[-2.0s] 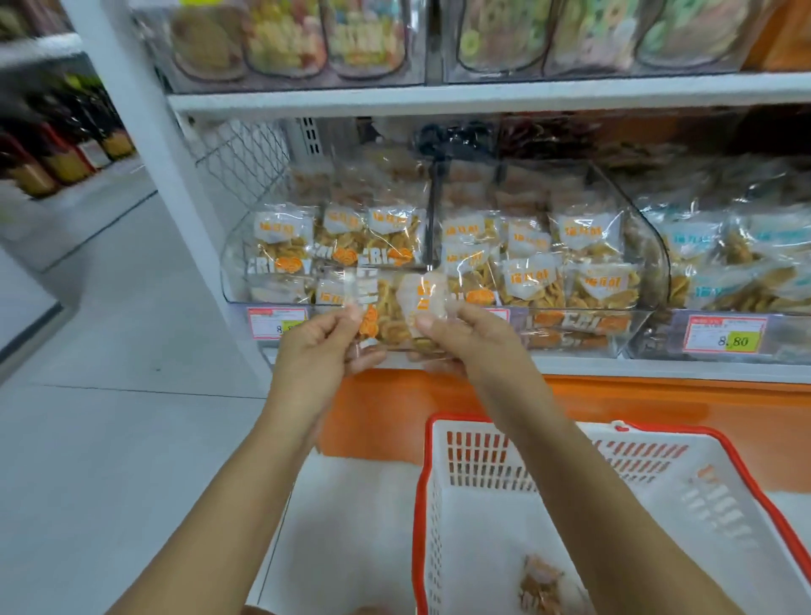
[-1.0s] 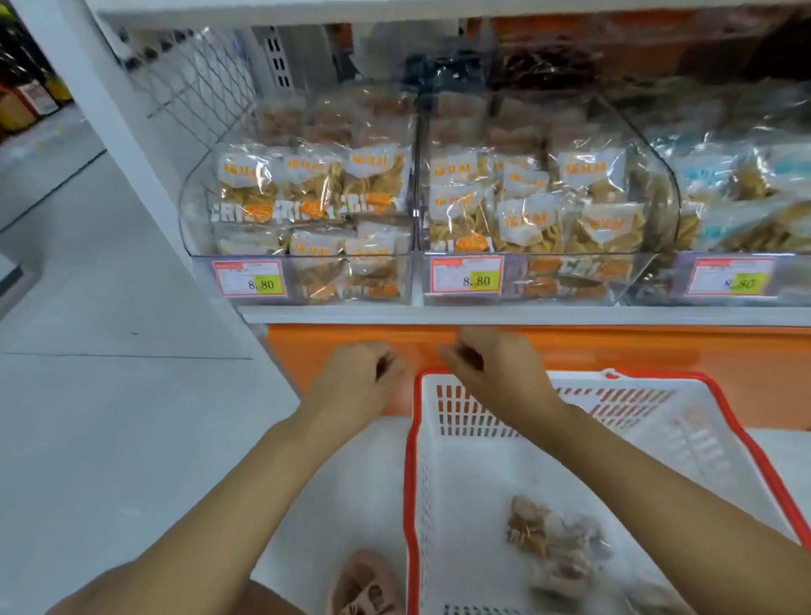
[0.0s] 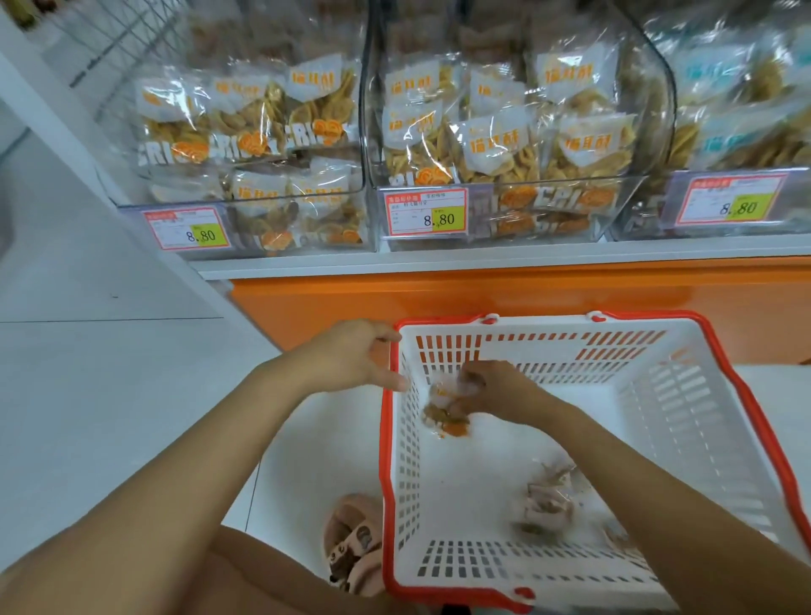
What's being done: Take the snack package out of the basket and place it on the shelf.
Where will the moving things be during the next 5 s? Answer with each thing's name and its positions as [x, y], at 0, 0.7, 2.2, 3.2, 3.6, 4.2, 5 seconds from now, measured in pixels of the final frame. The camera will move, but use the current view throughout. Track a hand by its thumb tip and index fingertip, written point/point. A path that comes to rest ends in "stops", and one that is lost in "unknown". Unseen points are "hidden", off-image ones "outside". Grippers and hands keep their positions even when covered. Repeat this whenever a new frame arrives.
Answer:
orange-label clear snack packet: [449, 408] [246, 65] [316, 114] stops
orange-label clear snack packet: [559, 478] hidden [556, 470] [316, 231] [201, 98] [240, 153] [240, 153]
orange-label clear snack packet: hidden hidden hidden hidden hidden [598, 565] [633, 542]
left hand: [412, 383]/[404, 336] [232, 188]/[232, 166] [435, 415]/[427, 408] [313, 219]/[316, 204] [170, 170]/[177, 162] [347, 266]/[331, 298] [428, 422]/[419, 430]
right hand: [451, 412]/[460, 391] [254, 62]/[270, 23] [550, 468]/[562, 459] [316, 251]/[336, 130] [206, 90]/[204, 27] [361, 251]/[401, 268] [583, 539]/[610, 522]

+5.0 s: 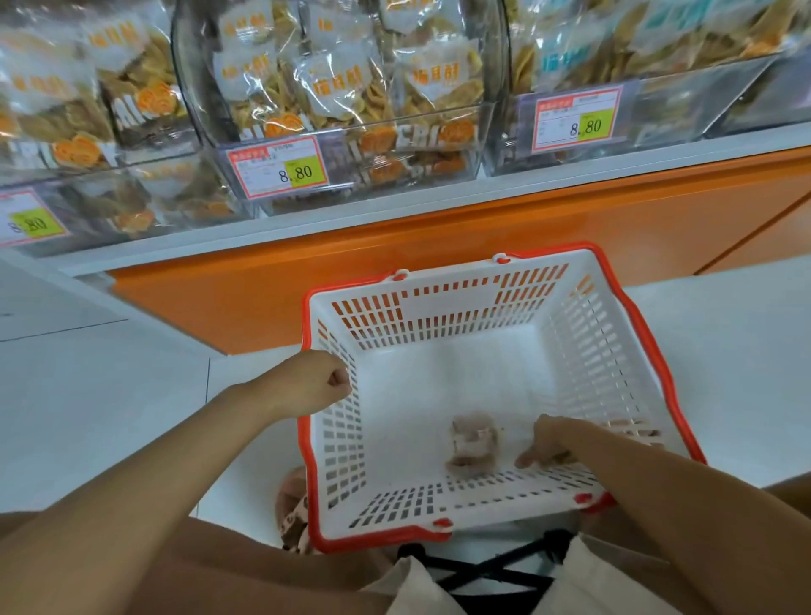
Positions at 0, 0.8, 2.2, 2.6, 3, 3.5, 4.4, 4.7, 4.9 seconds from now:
orange-label clear snack packet: [558, 457] [410, 391] outside outside stops
orange-label clear snack packet: [474, 444] [474, 444] [474, 444] [474, 444] [474, 444] [474, 434] [224, 261] [127, 130] [93, 54]
left hand: [346, 385]/[340, 394] [364, 365]/[354, 378] outside outside/[14, 190] [304, 369]/[303, 372] [320, 381]/[315, 380] [244, 266]/[248, 234] [34, 98]/[102, 117] [77, 126]/[89, 86]
right hand: [514, 463]/[539, 443] [415, 395]/[414, 383] outside outside/[11, 123] [436, 417]/[431, 390] [474, 446]/[468, 406] [215, 204]/[239, 223] [100, 79]/[117, 38] [48, 5]/outside

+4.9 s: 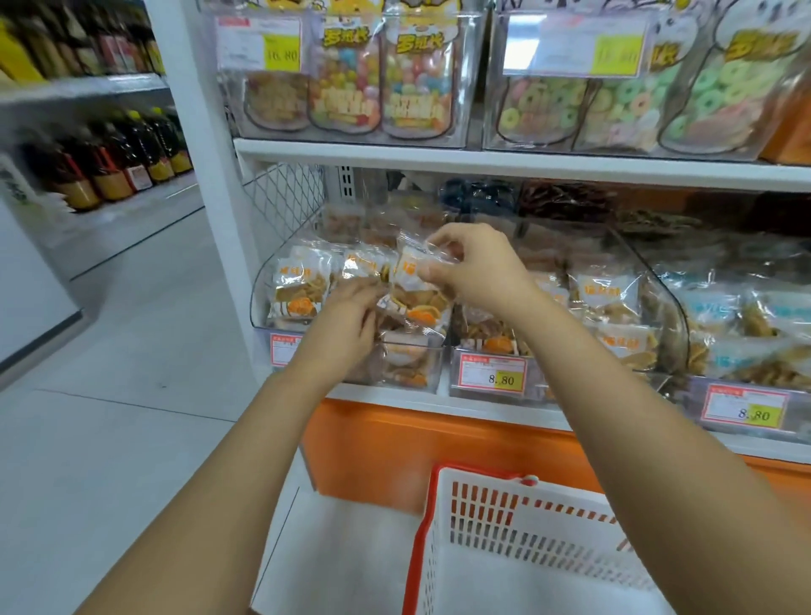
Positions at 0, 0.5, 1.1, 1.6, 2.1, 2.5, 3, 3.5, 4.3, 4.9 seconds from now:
blue-label clear snack packet: outside outside outside outside outside [750, 526] outside outside outside outside
left hand: [370, 312]/[384, 291] [357, 264]/[352, 263] [371, 295]/[363, 268] [487, 559]/[477, 561] [463, 566]/[460, 573] [660, 542]/[609, 504] outside outside outside outside
right hand: [417, 268]/[421, 247] [413, 271]/[407, 246] [432, 298]/[431, 293] outside outside [758, 481]/[658, 473] outside outside outside outside

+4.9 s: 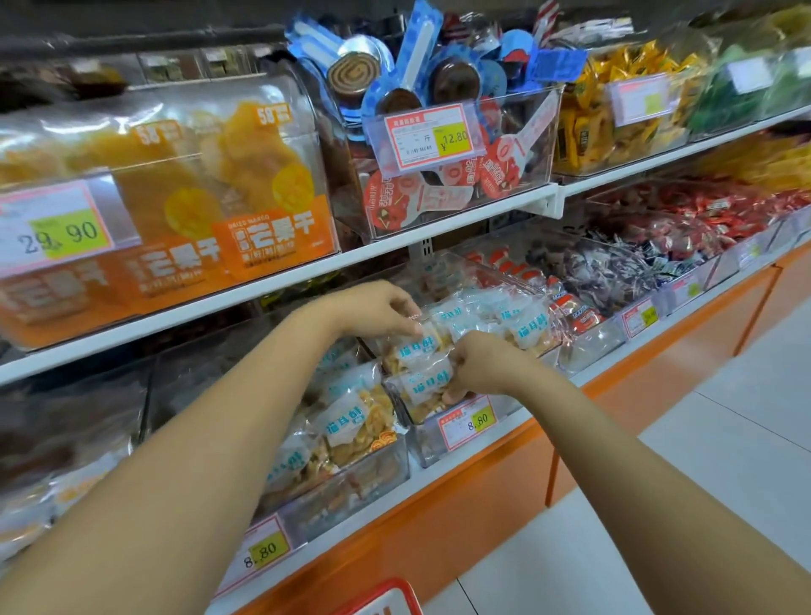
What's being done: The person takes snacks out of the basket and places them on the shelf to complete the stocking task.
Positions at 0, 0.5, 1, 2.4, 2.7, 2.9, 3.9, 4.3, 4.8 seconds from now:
blue-label clear snack packet: hidden hidden hidden hidden hidden hidden [379, 392] [379, 400] [379, 409]
left hand: [421, 336]/[412, 329] [395, 355]/[399, 363] [480, 316]/[466, 296] [515, 348]/[462, 345] [507, 337]/[456, 326] [434, 323]/[406, 314] [421, 393]/[432, 367] [382, 394]/[370, 351] [333, 388]/[350, 352]
right hand: [446, 399]/[461, 389] [429, 376]/[426, 337] [503, 338]/[521, 279] [480, 302]/[475, 309] [482, 296]/[481, 302] [444, 310]/[434, 288] [438, 346]/[417, 307] [383, 341]/[376, 331] [385, 402]/[377, 370]

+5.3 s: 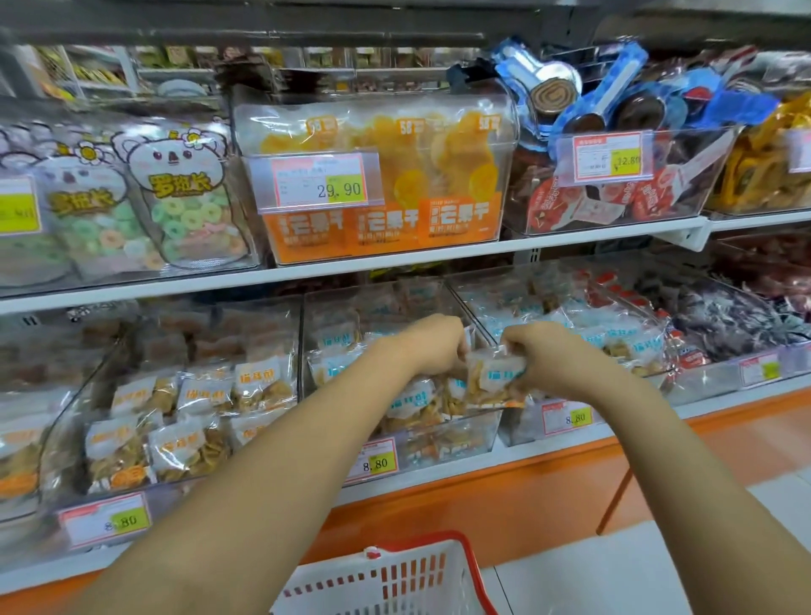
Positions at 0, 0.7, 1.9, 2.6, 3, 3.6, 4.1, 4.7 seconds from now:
blue-label clear snack packet: [494, 379] [347, 405] hidden [336, 415] stops
left hand: [463, 368]/[448, 370] [315, 390]/[322, 392] [356, 382]/[360, 361] [443, 364]/[421, 343] [447, 356]/[425, 348] [371, 322]/[351, 337] [344, 359]/[343, 376] [376, 381]/[363, 346]
right hand: [515, 389]/[518, 364] [352, 414]/[357, 394] [484, 352]/[477, 330] [452, 359]/[441, 326] [458, 371]/[451, 338] [397, 352]/[401, 347] [402, 353]/[403, 352] [393, 358]/[412, 339]

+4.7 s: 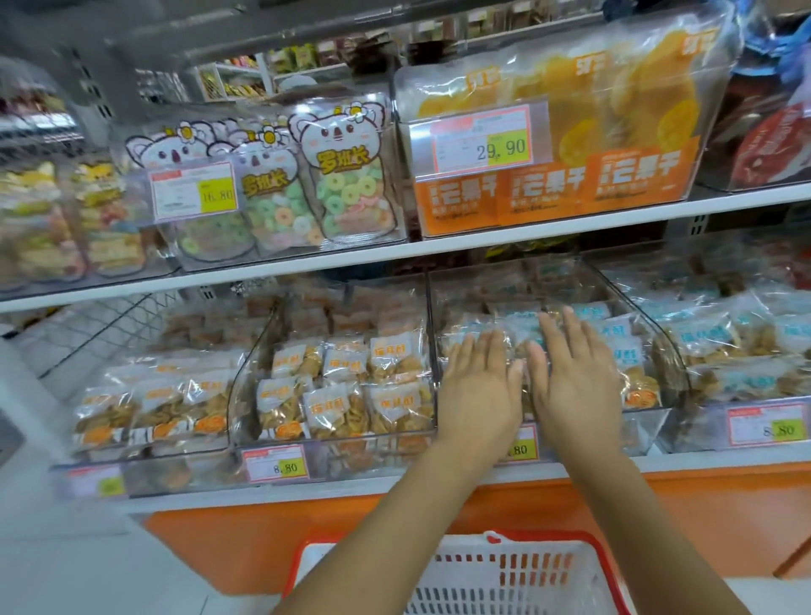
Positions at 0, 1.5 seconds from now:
left hand: [523, 363]/[498, 327] [265, 393]/[266, 366]
right hand: [534, 341]/[551, 321] [350, 443]/[358, 390]

